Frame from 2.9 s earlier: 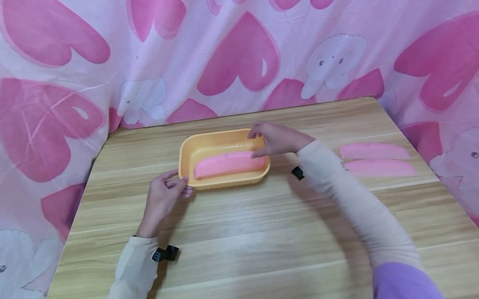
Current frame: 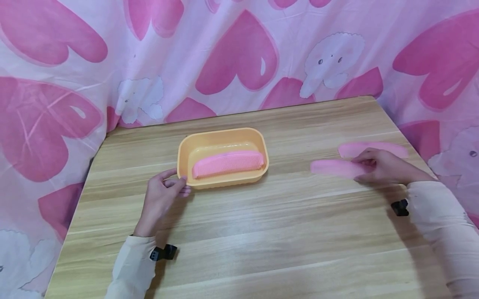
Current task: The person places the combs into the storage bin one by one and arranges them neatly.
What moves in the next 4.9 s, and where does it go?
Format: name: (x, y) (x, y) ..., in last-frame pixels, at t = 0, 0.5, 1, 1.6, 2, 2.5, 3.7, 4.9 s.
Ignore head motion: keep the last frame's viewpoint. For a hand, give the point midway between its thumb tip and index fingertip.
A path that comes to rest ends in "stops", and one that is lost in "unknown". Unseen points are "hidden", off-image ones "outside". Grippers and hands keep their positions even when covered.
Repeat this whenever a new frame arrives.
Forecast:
pink plastic comb: (345, 169) (324, 167) (311, 162) (288, 147) (262, 142) (236, 150) (228, 161) (229, 161)
right hand: (357, 173) (336, 173) (326, 164) (303, 148) (278, 144) (250, 150) (238, 158) (336, 143)

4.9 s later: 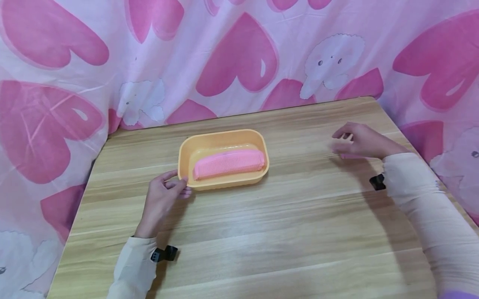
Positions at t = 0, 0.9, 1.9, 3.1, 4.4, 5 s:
pink plastic comb: hidden (373, 150) (350, 150) (315, 152) (308, 155) (305, 138)
right hand: (336, 144) (379, 153) (355, 150) (326, 154) (321, 158) (320, 142)

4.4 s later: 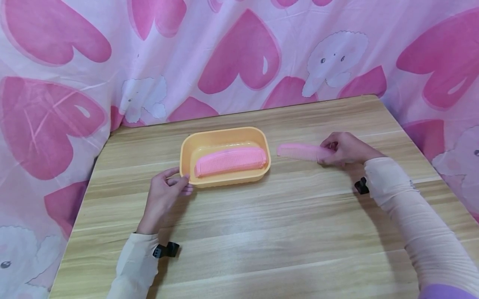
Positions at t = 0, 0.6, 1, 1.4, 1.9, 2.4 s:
pink plastic comb: (310, 153) (308, 136) (285, 128) (256, 133) (231, 147) (229, 158)
right hand: (323, 156) (322, 140) (302, 132) (273, 135) (246, 148) (241, 156)

